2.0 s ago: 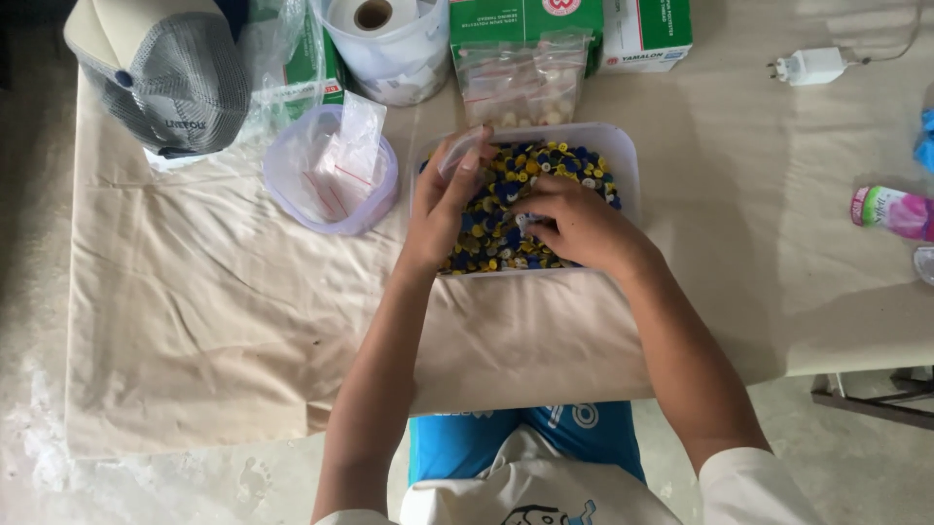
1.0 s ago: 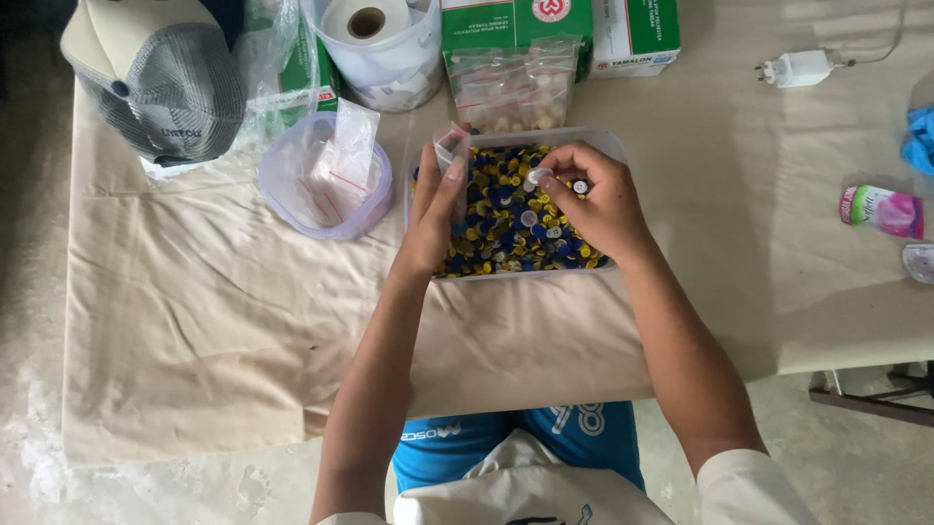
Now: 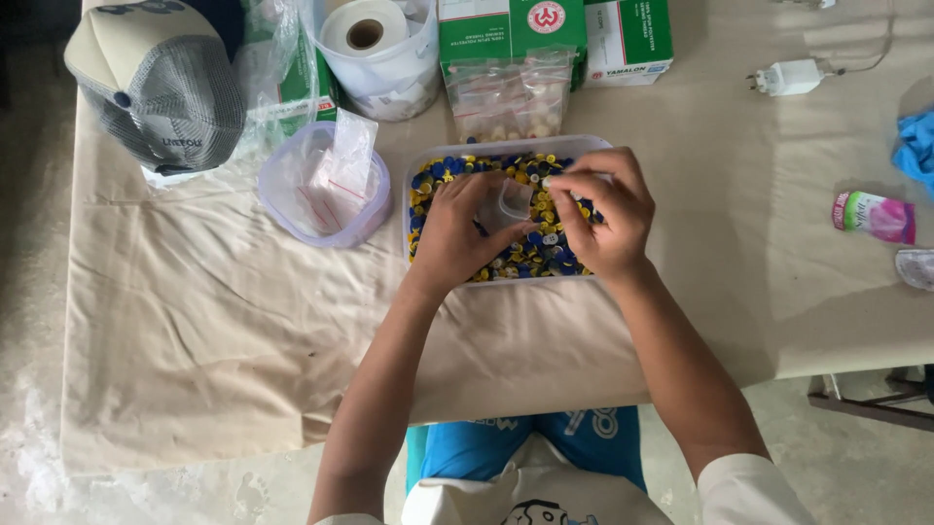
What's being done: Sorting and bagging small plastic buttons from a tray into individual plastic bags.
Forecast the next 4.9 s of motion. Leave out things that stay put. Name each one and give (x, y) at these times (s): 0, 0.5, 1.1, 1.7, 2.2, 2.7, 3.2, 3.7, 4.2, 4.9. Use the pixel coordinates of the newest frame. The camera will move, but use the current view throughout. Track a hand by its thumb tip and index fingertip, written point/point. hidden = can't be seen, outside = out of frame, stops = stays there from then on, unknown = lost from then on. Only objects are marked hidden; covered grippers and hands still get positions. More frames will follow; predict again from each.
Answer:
small clear zip bag: (508, 204) (470, 196) (496, 170) (512, 184) (513, 195) (514, 192) (439, 158) (415, 152) (405, 150) (404, 151)
left hand: (531, 224)/(510, 178) (505, 198)/(468, 200) (511, 207)/(501, 205) (513, 205)/(511, 203) (510, 206)/(514, 209) (491, 186)/(515, 182) (423, 155)/(435, 145) (423, 159)/(409, 135) (410, 159)/(399, 130) (403, 161)/(400, 140)
right hand: (557, 182)/(552, 180) (502, 235)/(505, 181) (523, 203)/(524, 209) (514, 213)/(527, 225) (517, 207)/(527, 228) (523, 204)/(531, 214) (515, 247)/(499, 238) (451, 266)/(428, 254) (509, 221)/(496, 221) (523, 209)/(509, 217)

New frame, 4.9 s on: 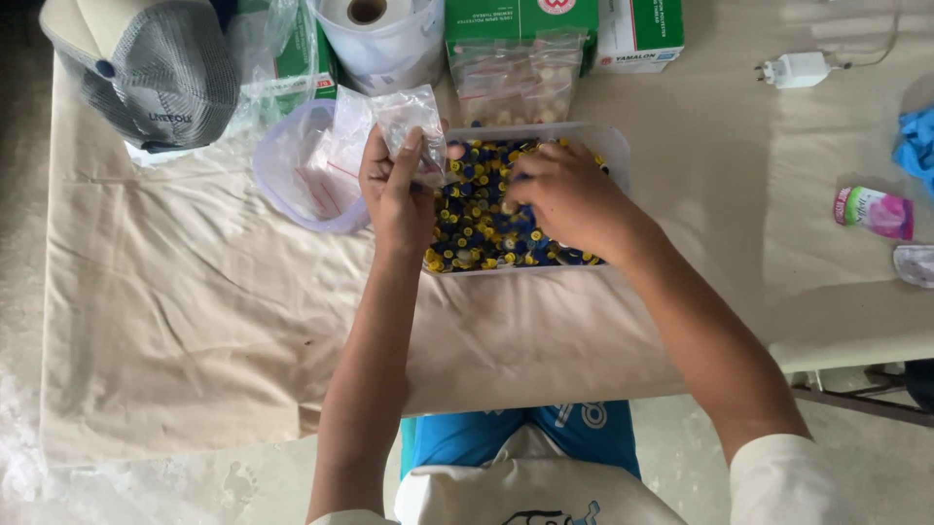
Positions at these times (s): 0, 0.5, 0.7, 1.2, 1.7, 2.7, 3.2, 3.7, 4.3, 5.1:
small clear zip bag: (410, 133) (411, 140) (412, 139) (416, 136) (432, 138) (448, 145) (451, 147) (459, 144) (468, 148) (493, 189)
pink button: hidden hidden hidden (489, 207) (568, 159) (536, 190) (528, 208) stops
left hand: (409, 144)/(406, 122) (409, 139)/(406, 115) (411, 139)/(409, 113) (414, 138)/(414, 124) (440, 149)/(430, 116) (434, 143)/(450, 111) (424, 143)/(452, 110) (446, 143)/(455, 109) (493, 159)/(462, 119) (512, 188)/(480, 177)
right hand: (533, 196)/(518, 204) (479, 245)/(473, 229) (505, 214)/(484, 202) (530, 164)/(504, 149) (540, 151)/(540, 159) (533, 192)/(543, 190) (543, 157)/(544, 176) (563, 151)/(569, 146) (548, 162)/(546, 156) (497, 217)/(501, 186)

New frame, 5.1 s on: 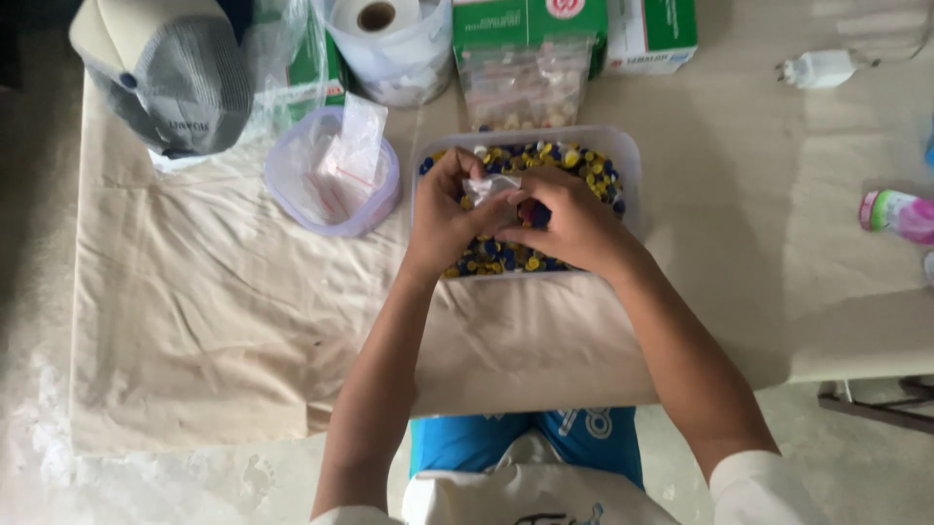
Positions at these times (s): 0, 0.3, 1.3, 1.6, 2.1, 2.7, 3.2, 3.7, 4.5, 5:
small clear zip bag: (493, 195) (510, 174) (522, 156) (531, 160) (532, 160) (435, 157) (401, 142) (449, 154) (460, 155) (498, 180)
pink button: (525, 210) (525, 210) (525, 210) (525, 210) (525, 210) (525, 210) (518, 230) (521, 224) (525, 217) (547, 160)
left hand: (512, 194)/(479, 183) (524, 200)/(497, 169) (504, 463)/(654, 377) (627, 398)/(653, 281) (555, 189)/(523, 169) (476, 164)/(471, 166) (415, 153)/(419, 121) (433, 158)/(472, 159) (466, 155)/(462, 128) (516, 192)/(500, 151)
right hand: (497, 223)/(501, 192) (508, 204)/(516, 188) (530, 180)/(537, 174) (539, 184)/(547, 180) (533, 177)/(542, 165) (555, 161)/(535, 154) (518, 216)/(516, 210) (528, 198)/(526, 200) (516, 216)/(516, 213) (552, 153)/(543, 140)

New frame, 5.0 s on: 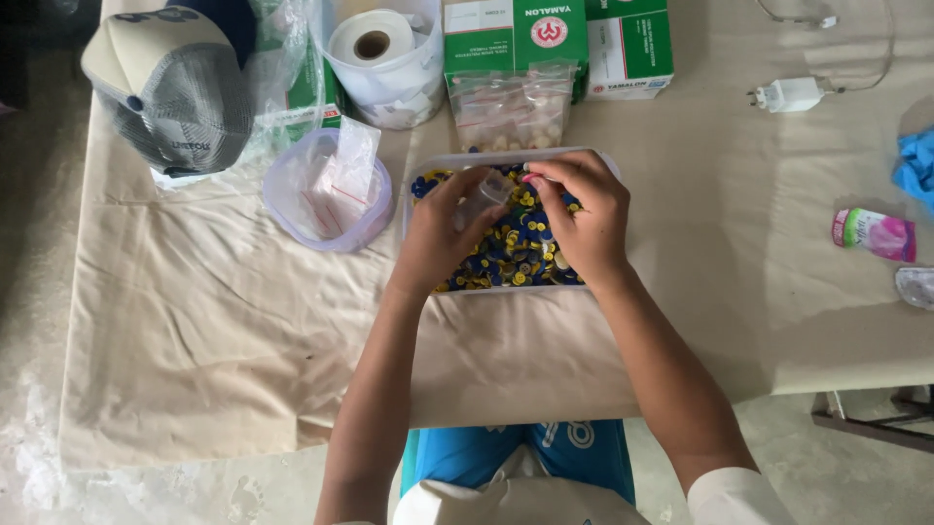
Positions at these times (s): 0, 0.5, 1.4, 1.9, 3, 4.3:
small clear zip bag: (486, 197) (493, 204) (479, 209) (434, 179) (466, 175) (494, 211)
cream button: hidden hidden hidden hidden (561, 259) (501, 185)
left hand: (503, 208)/(488, 170) (511, 218)/(500, 176) (504, 241)/(498, 197) (458, 185)/(464, 174) (467, 186)/(468, 154) (518, 224)/(493, 199)
right hand: (536, 172)/(527, 160) (540, 180)/(532, 159) (523, 199)/(518, 182) (542, 194)/(524, 178) (565, 264)/(547, 250) (511, 189)/(499, 186)

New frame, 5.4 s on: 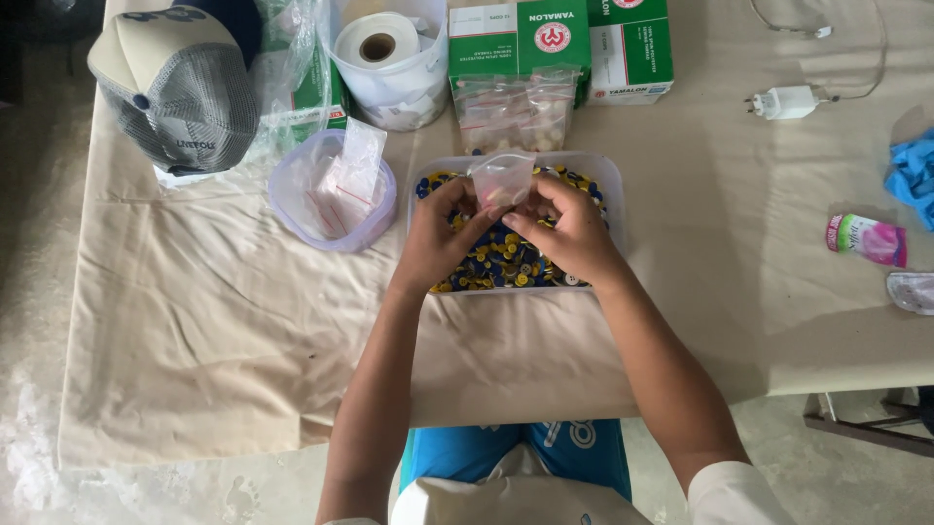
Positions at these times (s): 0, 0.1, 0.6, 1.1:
small clear zip bag: (502, 181) (490, 168) (455, 165) (444, 154)
left hand: (497, 208)/(483, 212) (494, 205)/(487, 211) (480, 182)/(466, 194) (464, 175)/(457, 186)
right hand: (504, 212)/(504, 199) (509, 209)/(508, 201) (539, 183)/(532, 170) (522, 208)/(515, 181)

